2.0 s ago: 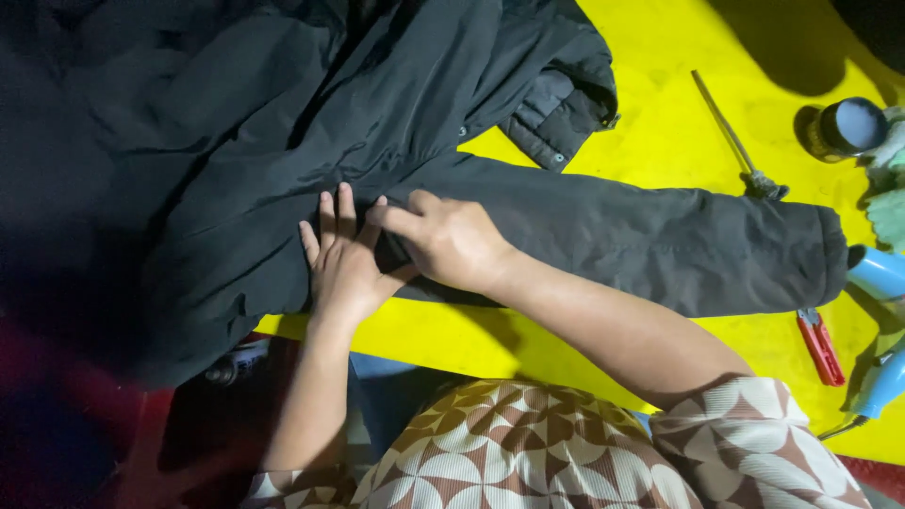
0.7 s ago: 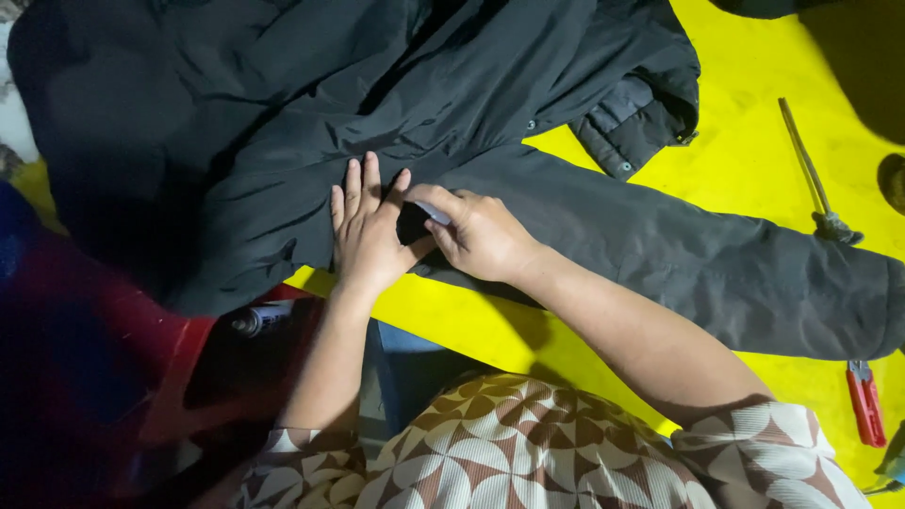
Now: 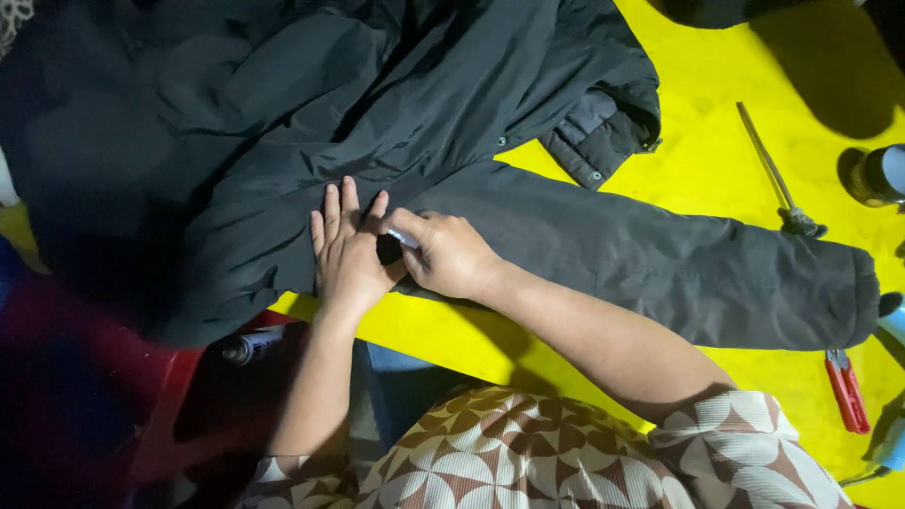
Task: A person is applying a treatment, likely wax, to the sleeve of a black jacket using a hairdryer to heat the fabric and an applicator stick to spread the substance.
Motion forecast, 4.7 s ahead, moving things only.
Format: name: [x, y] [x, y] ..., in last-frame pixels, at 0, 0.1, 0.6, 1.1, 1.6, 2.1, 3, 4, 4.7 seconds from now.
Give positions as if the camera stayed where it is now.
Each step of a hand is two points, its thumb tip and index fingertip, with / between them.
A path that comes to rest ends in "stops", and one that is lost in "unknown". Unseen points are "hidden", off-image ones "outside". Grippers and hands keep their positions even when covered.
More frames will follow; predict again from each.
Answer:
small clear spray bottle: [403, 236] [400, 234] [442, 213] [587, 162] stops
long thin applicator stick: [772, 171] [772, 171] [772, 171] [772, 171] [798, 152] [744, 284] [777, 286] [893, 306] [775, 330]
left hand: [412, 260]/[385, 193] [413, 260]/[386, 193] [423, 258]/[387, 194] [424, 251]/[391, 192] [548, 266]/[546, 223] [629, 291]/[648, 237] [637, 296]/[644, 237] stops
right hand: [399, 252]/[381, 229] [397, 250]/[382, 229] [437, 226]/[428, 171] [741, 165]/[766, 139] [786, 197]/[796, 187] [660, 254]/[675, 257] [668, 268]/[692, 275] [755, 265]/[773, 277] [694, 283]/[712, 276]

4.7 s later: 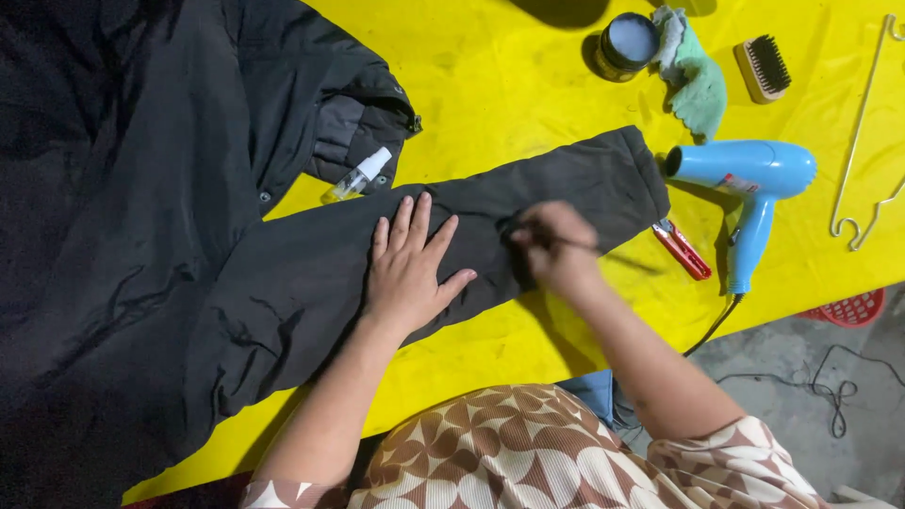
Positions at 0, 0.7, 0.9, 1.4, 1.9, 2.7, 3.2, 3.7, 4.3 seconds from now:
long thin applicator stick: [587, 250] [587, 238] [684, 168] [629, 192] [589, 210] [674, 160] [667, 175] [577, 230] [546, 299]
left hand: [474, 272]/[453, 218] [475, 274]/[455, 220] [476, 272]/[457, 219] [475, 271]/[459, 222] [475, 273]/[458, 223] [477, 273]/[460, 222] [477, 272]/[461, 222] [475, 273]/[457, 222] [480, 304]/[455, 222]
right hand: [523, 229]/[533, 216] [537, 225]/[548, 216] [614, 182]/[624, 178] [579, 204]/[590, 188] [542, 227]/[547, 211] [614, 176]/[616, 170] [604, 186]/[610, 179] [521, 228]/[530, 221] [493, 281]/[491, 273]

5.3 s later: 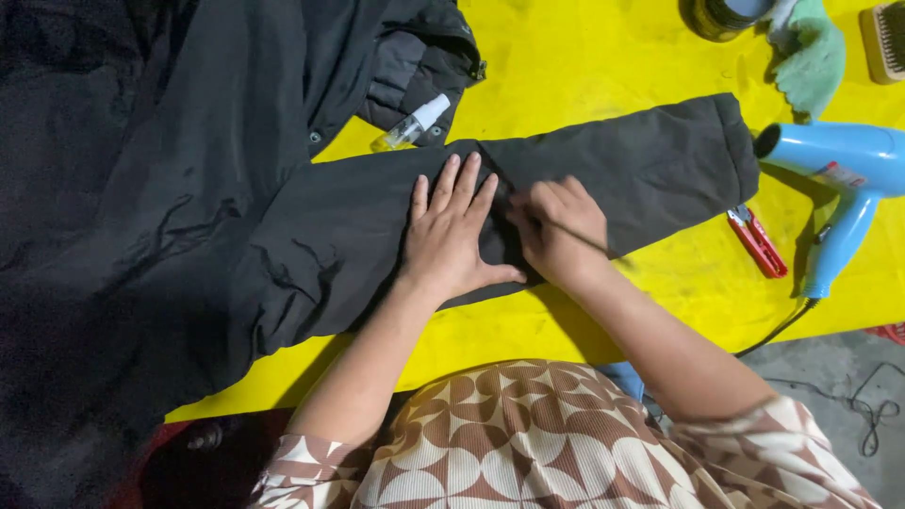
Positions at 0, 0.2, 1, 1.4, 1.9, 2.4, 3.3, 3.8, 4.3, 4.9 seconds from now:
long thin applicator stick: [568, 233] [601, 300] [521, 212] [589, 198] [488, 243] [420, 232] [517, 250] [425, 254] [481, 239] [536, 219]
left hand: [519, 281]/[493, 176] [518, 281]/[494, 176] [432, 263]/[404, 205] [431, 264]/[403, 202] [429, 266]/[400, 203] [416, 265]/[400, 203] [424, 265]/[398, 204] [408, 267]/[392, 202] [419, 267]/[390, 202] [422, 269]/[391, 203]
right hand: [509, 215]/[524, 216] [530, 267]/[540, 263] [458, 228]/[467, 216] [527, 206]/[539, 199] [450, 242]/[458, 237] [402, 236]/[411, 234] [462, 241]/[470, 234] [390, 247]/[398, 243] [433, 236]/[441, 225] [475, 224]/[480, 212]

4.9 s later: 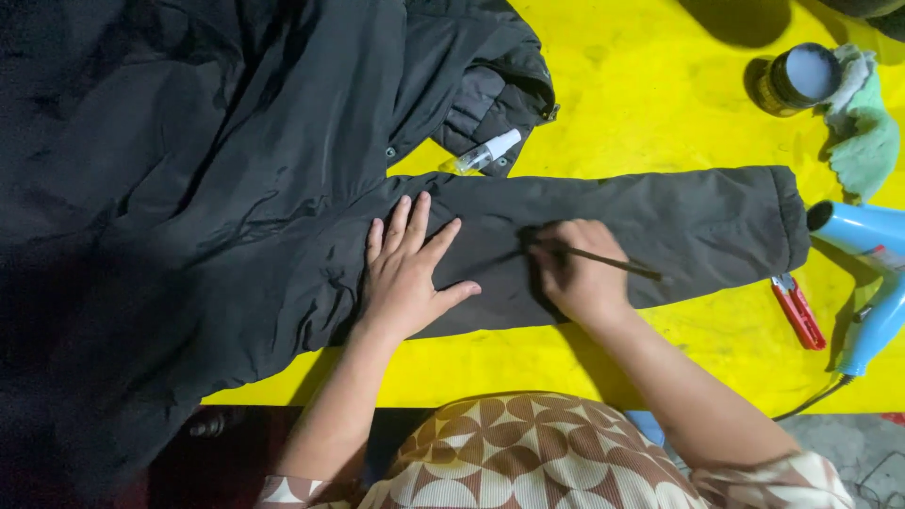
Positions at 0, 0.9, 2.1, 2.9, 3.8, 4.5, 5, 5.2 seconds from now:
long thin applicator stick: [593, 257] [517, 254] [503, 277] [513, 253] [411, 287] [419, 287] [396, 253] [419, 274]
left hand: [477, 289]/[456, 222] [448, 269]/[445, 232] [357, 280]/[313, 224] [372, 279]/[345, 242] [350, 305]/[285, 238] [327, 294]/[273, 258] [304, 286]/[258, 267] [307, 298]/[245, 270]
right hand: [531, 253]/[538, 243] [457, 268]/[468, 253] [452, 269]/[456, 262] [431, 266]/[438, 254] [365, 285]/[363, 279] [371, 290]/[372, 284] [348, 275]/[351, 262] [370, 276]/[371, 270]

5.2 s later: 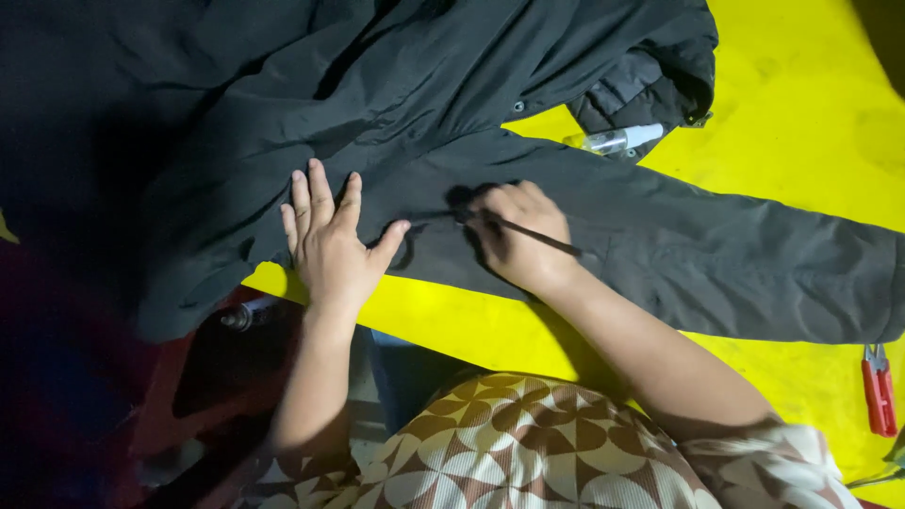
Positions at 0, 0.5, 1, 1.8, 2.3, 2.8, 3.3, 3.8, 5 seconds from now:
long thin applicator stick: [525, 232] [508, 220] [578, 241] [454, 233] [389, 211] [587, 253] [603, 160] [559, 179] [542, 168]
left hand: [405, 221]/[355, 176] [411, 232]/[353, 175] [412, 236]/[361, 182] [397, 226]/[351, 184] [390, 228]/[349, 183] [447, 204]/[441, 177] [504, 188]/[506, 119] [504, 200]/[502, 118] [503, 202]/[501, 113]
right hand: [474, 220]/[480, 214] [462, 221]/[465, 212] [545, 243]/[554, 233] [408, 219]/[418, 217] [372, 206]/[380, 205] [496, 246]/[505, 240] [519, 158]/[526, 143] [509, 167]/[517, 158] [507, 154]/[515, 147]

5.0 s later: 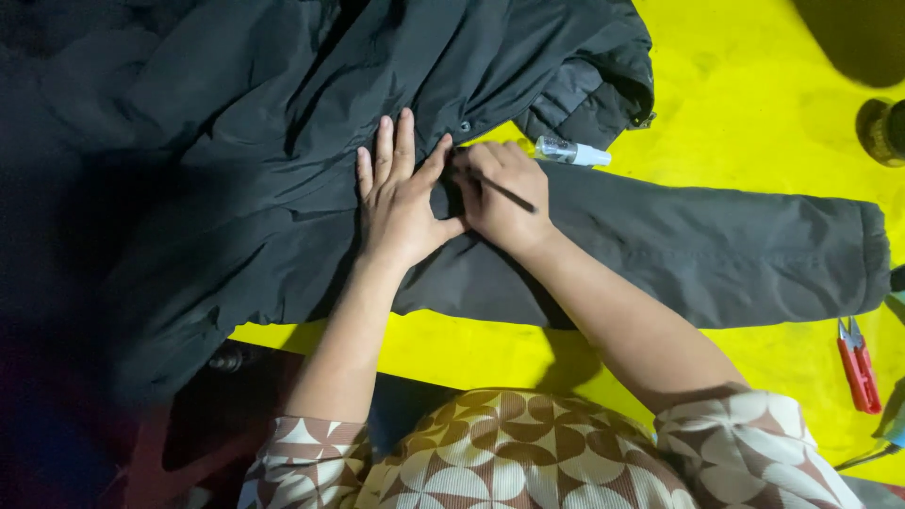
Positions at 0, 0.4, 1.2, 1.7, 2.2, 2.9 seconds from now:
long thin applicator stick: [495, 187] [530, 218] [534, 194] [545, 232] [519, 215] [598, 273]
left hand: [463, 223]/[448, 138] [462, 224]/[448, 139] [470, 228]/[447, 137] [474, 231]/[448, 135] [452, 193]/[450, 151] [534, 263]/[535, 218]
right hand: [459, 176]/[465, 170] [471, 210]/[478, 201] [473, 188]/[481, 182] [482, 218]/[488, 208] [482, 210]/[482, 200] [558, 265]/[573, 263]

